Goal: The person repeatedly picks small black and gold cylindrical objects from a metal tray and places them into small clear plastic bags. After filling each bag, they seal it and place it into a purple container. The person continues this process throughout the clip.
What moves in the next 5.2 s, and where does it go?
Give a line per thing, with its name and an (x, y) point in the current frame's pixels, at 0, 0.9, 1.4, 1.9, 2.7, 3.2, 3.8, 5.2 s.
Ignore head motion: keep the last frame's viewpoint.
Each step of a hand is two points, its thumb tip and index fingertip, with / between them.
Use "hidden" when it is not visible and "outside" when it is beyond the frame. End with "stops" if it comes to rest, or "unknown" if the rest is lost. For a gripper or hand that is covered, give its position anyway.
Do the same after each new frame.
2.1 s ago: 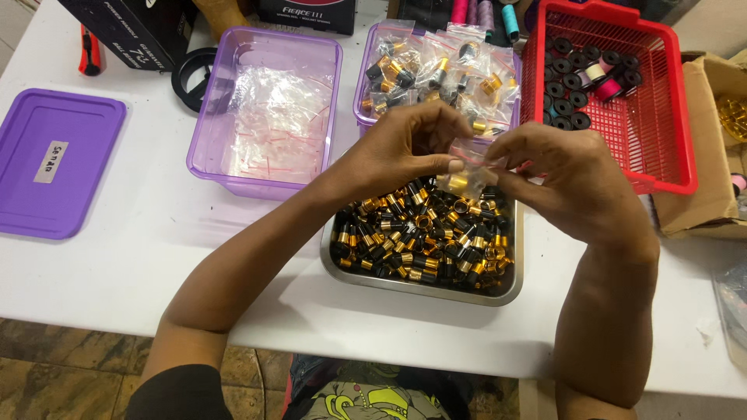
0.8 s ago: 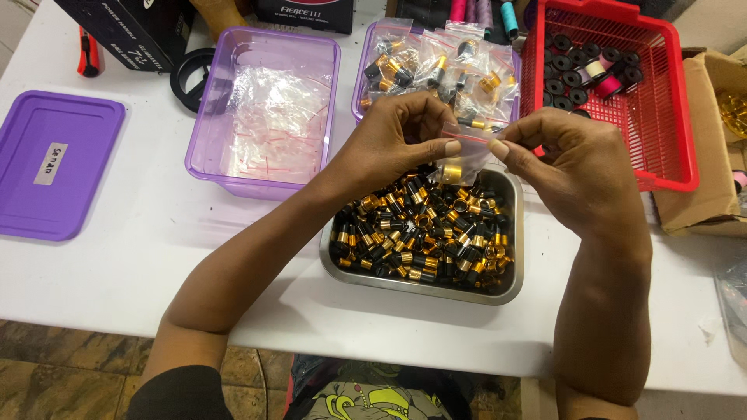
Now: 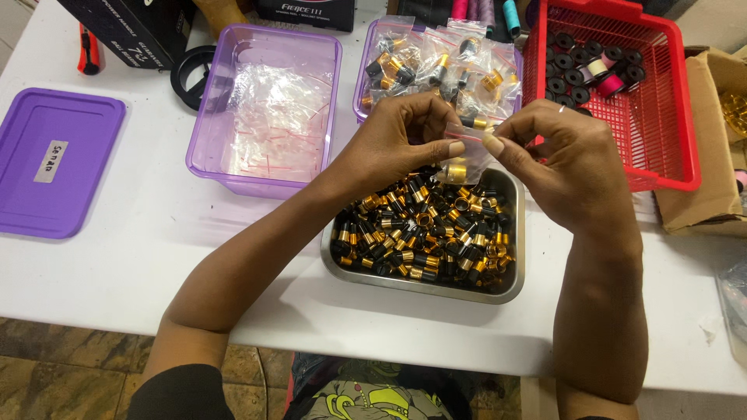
small clear zip bag with gold cylinder: (466, 155) (464, 159) (462, 164) (465, 164) (470, 161) (470, 161) (500, 129) (487, 155)
left hand: (466, 148)/(460, 136) (468, 153)/(461, 142) (474, 158)/(464, 147) (470, 148)/(462, 149) (470, 143)/(466, 137) (470, 140)/(469, 136) (466, 166)/(463, 148) (464, 133)/(462, 128)
right hand: (487, 143)/(497, 147) (474, 151)/(481, 146) (470, 154)/(475, 147) (472, 149)/(477, 148) (477, 141)/(487, 145) (475, 145)/(485, 147) (525, 104)/(525, 107) (500, 157)/(504, 150)

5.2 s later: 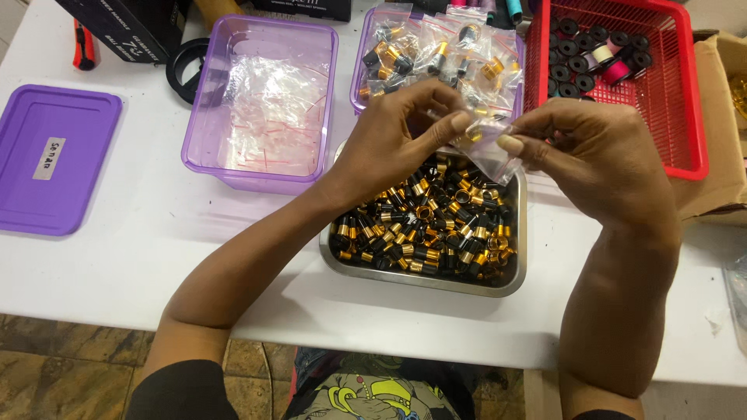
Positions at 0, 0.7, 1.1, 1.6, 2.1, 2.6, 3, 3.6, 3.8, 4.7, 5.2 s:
small clear zip bag with gold cylinder: (488, 146) (488, 148) (490, 146) (488, 150) (471, 120) hidden hidden hidden hidden hidden hidden
left hand: (464, 123)/(462, 118) (462, 126)/(456, 130) (467, 189)/(477, 128) (451, 187)/(464, 145) (406, 251)/(379, 236) (412, 257)/(380, 232) (402, 245)/(378, 226) (320, 142)/(317, 125) (276, 125)/(274, 118) (269, 128)/(261, 134) (350, 133)/(345, 128)
right hand: (501, 148)/(505, 141) (515, 147)/(517, 129) (513, 135)/(505, 117) (512, 163)/(517, 89) (479, 116)/(477, 100) (410, 45)/(403, 46) (383, 76)/(378, 70) (417, 92)/(381, 64) (438, 108)/(416, 93) (500, 159)/(484, 146) (468, 169)/(458, 151)

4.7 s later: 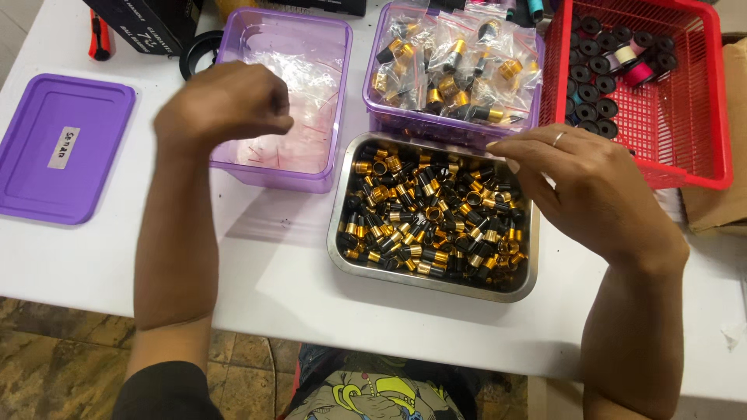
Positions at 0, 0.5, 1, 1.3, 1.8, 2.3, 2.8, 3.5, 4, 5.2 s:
small clear zip bag with red strip: hidden hidden hidden hidden hidden (472, 149) (451, 183) (445, 184) (448, 183) (434, 173)
left hand: (278, 123)/(270, 130) (360, 132)/(354, 126) (279, 130)/(278, 99) (267, 131)/(240, 108) (265, 86)/(245, 78) (441, 154)/(438, 148) (467, 170)/(471, 161) (463, 162)/(467, 155) (458, 155)/(474, 131) (441, 178)/(437, 139)
right hand: (514, 162)/(497, 148) (480, 171)/(470, 153) (471, 186)/(464, 167) (470, 193)/(458, 169) (478, 182)/(470, 164) (501, 145)/(521, 125) (475, 173)/(484, 148) (470, 174)/(481, 166) (470, 187)/(479, 167) (461, 206)/(441, 195)

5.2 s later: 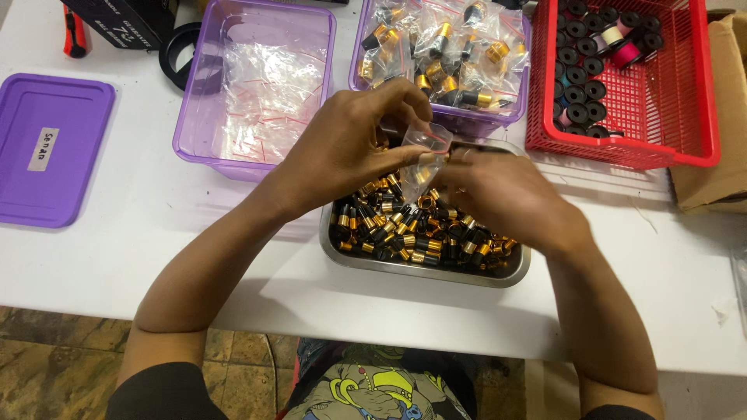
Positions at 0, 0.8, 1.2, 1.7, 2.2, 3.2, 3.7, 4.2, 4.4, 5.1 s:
small clear zip bag with red strip: (423, 159) (436, 167) (441, 181) (439, 184) (455, 169) (451, 162) (450, 165) (446, 172) stops
small black and gold cylinder: hidden (499, 136) (459, 153) hidden hidden (438, 180) (441, 182) (444, 185) (445, 184) (450, 179)
left hand: (429, 164)/(424, 124) (439, 174)/(436, 150) (446, 186)/(443, 161) (452, 192)/(459, 164) (456, 198)/(457, 139) (448, 159)/(437, 150) (451, 162)/(440, 154) (449, 155)/(447, 149) (450, 155)/(446, 154) (456, 164)/(452, 155)
right hand: (452, 193)/(432, 183) (486, 155)/(494, 142) (469, 160)/(462, 151) (460, 199)/(454, 181) (459, 185)/(459, 168) (478, 165)/(482, 155) (469, 166)/(472, 156) (463, 164)/(466, 158) (460, 164)/(465, 160) (461, 164)/(463, 149)

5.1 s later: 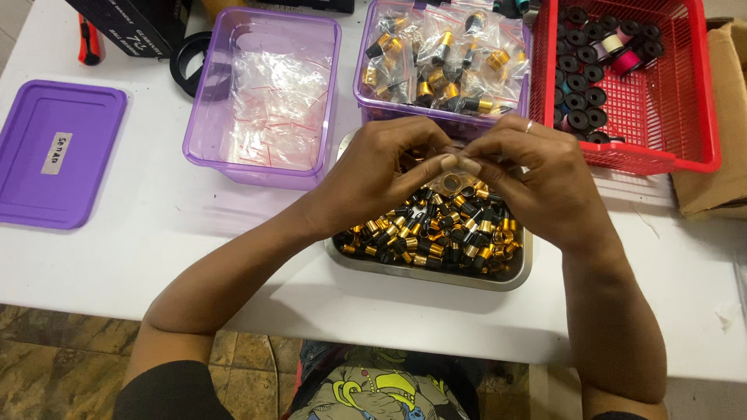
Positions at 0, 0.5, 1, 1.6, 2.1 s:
small clear zip bag with red strip: (451, 177) (447, 181) (463, 156) (449, 69) (430, 79)
small black and gold cylinder: (451, 183) (445, 188) (457, 176) (446, 91) (426, 87)
left hand: (457, 168)/(452, 159) (448, 166)/(441, 161) (430, 151)/(434, 123) (251, 126)/(252, 124) (241, 153)/(248, 146)
right hand: (461, 169)/(463, 154) (464, 181)/(465, 171) (485, 154)/(482, 153) (440, 59)/(454, 41) (432, 79)/(436, 73)

